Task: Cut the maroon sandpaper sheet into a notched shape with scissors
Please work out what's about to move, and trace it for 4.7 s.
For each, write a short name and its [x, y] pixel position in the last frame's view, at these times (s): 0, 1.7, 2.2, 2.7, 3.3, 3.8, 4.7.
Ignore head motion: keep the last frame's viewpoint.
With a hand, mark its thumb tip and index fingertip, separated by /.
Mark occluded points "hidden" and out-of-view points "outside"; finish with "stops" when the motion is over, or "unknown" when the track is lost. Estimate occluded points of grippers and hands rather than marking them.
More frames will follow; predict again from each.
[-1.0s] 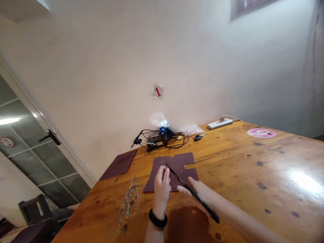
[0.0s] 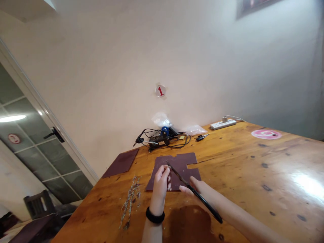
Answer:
large black-handled scissors: [191, 188] [191, 188] hidden hidden [198, 180] [197, 181] [198, 174]
small maroon sandpaper piece: [169, 167] [168, 168] [167, 168] [169, 172] hidden hidden [185, 176]
left hand: [171, 167]/[170, 172] [171, 169]/[169, 175] [169, 168]/[167, 170] [169, 169]/[168, 172] [180, 218]/[180, 208] [177, 211]/[182, 213] [184, 177]/[184, 178]

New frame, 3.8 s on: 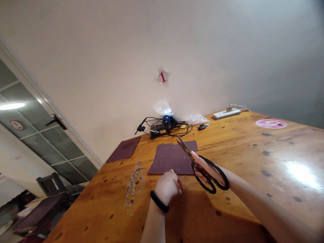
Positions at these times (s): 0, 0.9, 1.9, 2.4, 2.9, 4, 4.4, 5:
large black-handled scissors: [199, 165] [200, 159] [201, 155] [203, 152] [202, 155] stops
left hand: [178, 192]/[183, 193] [186, 162]/[186, 163] [187, 161]/[190, 158] [188, 163]/[190, 159] [187, 163]/[192, 160] [187, 164]/[186, 152] stops
right hand: [190, 151]/[199, 173] [189, 161]/[195, 159] [192, 159]/[197, 155] [190, 156]/[197, 156] [192, 158]/[198, 155] stops

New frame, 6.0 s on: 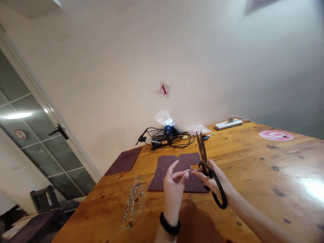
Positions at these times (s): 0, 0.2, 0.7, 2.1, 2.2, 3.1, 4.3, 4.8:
large black-handled scissors: [207, 169] [206, 169] [205, 170] [204, 173] [203, 172] [200, 175] [201, 179] [205, 174]
left hand: [188, 172]/[178, 161] [192, 173]/[178, 161] [190, 175]/[179, 160] [190, 177]/[183, 163] [190, 178]/[184, 163] [187, 178]/[183, 167] [192, 175]/[174, 163] [194, 176]/[175, 162]
right hand: [195, 170]/[199, 169] [195, 170]/[200, 169] [196, 173]/[201, 170] [196, 174]/[201, 172] [196, 174]/[201, 172] [192, 178]/[198, 175] [191, 180]/[195, 175] [194, 175]/[199, 172]

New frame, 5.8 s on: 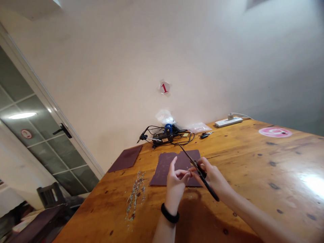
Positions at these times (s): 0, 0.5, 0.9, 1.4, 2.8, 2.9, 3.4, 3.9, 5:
large black-handled scissors: [200, 173] [193, 177] [195, 172] [197, 170] [197, 171] [198, 171] [196, 172] [195, 173] [195, 175]
small maroon sandpaper piece: [190, 172] [173, 169] [173, 165] [172, 163] [170, 163] [170, 163] [172, 164] [170, 164] [172, 165]
left hand: [192, 170]/[176, 156] [176, 164]/[161, 154] [172, 165]/[159, 153] [172, 164]/[159, 154] [167, 162]/[160, 154] [167, 162]/[160, 154] [171, 163]/[163, 155] [170, 162]/[162, 156] [172, 164]/[165, 159]
right hand: [192, 172]/[197, 169] [186, 181]/[195, 174] [189, 179]/[198, 170] [193, 178]/[200, 168] [198, 177]/[204, 169] [197, 177]/[204, 170] [194, 178]/[201, 170] [191, 179]/[198, 168] [192, 181]/[199, 171]

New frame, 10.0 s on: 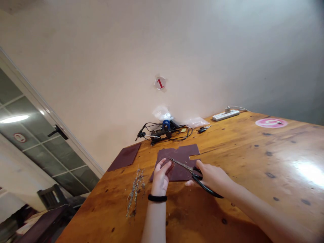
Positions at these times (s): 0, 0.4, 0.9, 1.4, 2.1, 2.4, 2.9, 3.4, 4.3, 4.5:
large black-handled scissors: [194, 173] [194, 172] [194, 172] [194, 171] [193, 172] [193, 171] [193, 172] [193, 171] [200, 159] [198, 164]
small maroon sandpaper piece: [172, 162] [173, 162] [173, 163] [173, 163] [173, 163] [173, 163] [172, 165] [172, 164] [188, 164] [188, 163]
left hand: [169, 163]/[165, 159] [170, 163]/[166, 159] [170, 163]/[165, 159] [171, 163]/[166, 159] [173, 163]/[167, 161] [172, 163]/[166, 161] [171, 164]/[164, 160] [170, 164]/[164, 160] [190, 164]/[177, 158] [189, 164]/[176, 158]
right hand: [188, 180]/[196, 171] [190, 179]/[195, 165] [191, 177]/[195, 164] [191, 177]/[196, 164] [191, 177]/[195, 164] [190, 177]/[195, 164] [188, 182]/[193, 164] [191, 176]/[195, 163] [192, 162]/[197, 159] [190, 165]/[196, 161]

